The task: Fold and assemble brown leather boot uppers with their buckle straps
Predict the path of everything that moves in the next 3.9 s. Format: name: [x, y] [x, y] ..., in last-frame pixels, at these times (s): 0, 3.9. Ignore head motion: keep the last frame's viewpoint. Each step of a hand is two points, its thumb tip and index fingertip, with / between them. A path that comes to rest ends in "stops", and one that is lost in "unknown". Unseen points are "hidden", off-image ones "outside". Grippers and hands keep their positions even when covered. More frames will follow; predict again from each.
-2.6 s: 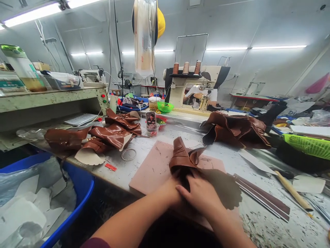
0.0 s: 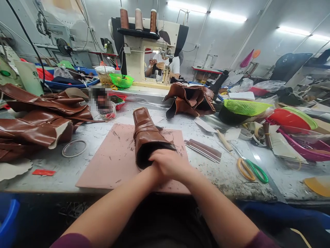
brown leather boot upper: [150, 139] [152, 157]
left hand: [188, 169]/[187, 161] [146, 182]/[144, 174]
right hand: [161, 162]/[153, 161] [147, 174]/[142, 170]

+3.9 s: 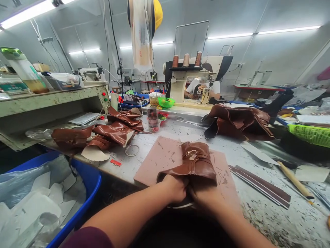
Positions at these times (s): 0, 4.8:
left hand: [187, 189]/[185, 182] [207, 192]/[192, 167]
right hand: [189, 181]/[183, 177] [213, 190]/[209, 178]

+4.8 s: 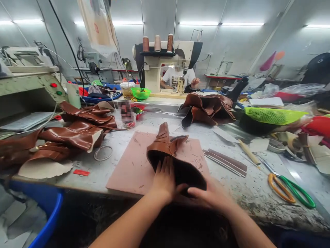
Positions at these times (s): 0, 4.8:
brown leather boot upper: [170, 157] [77, 201]
left hand: [185, 184]/[171, 162] [95, 167]/[79, 180]
right hand: [190, 183]/[186, 170] [172, 169]/[166, 168]

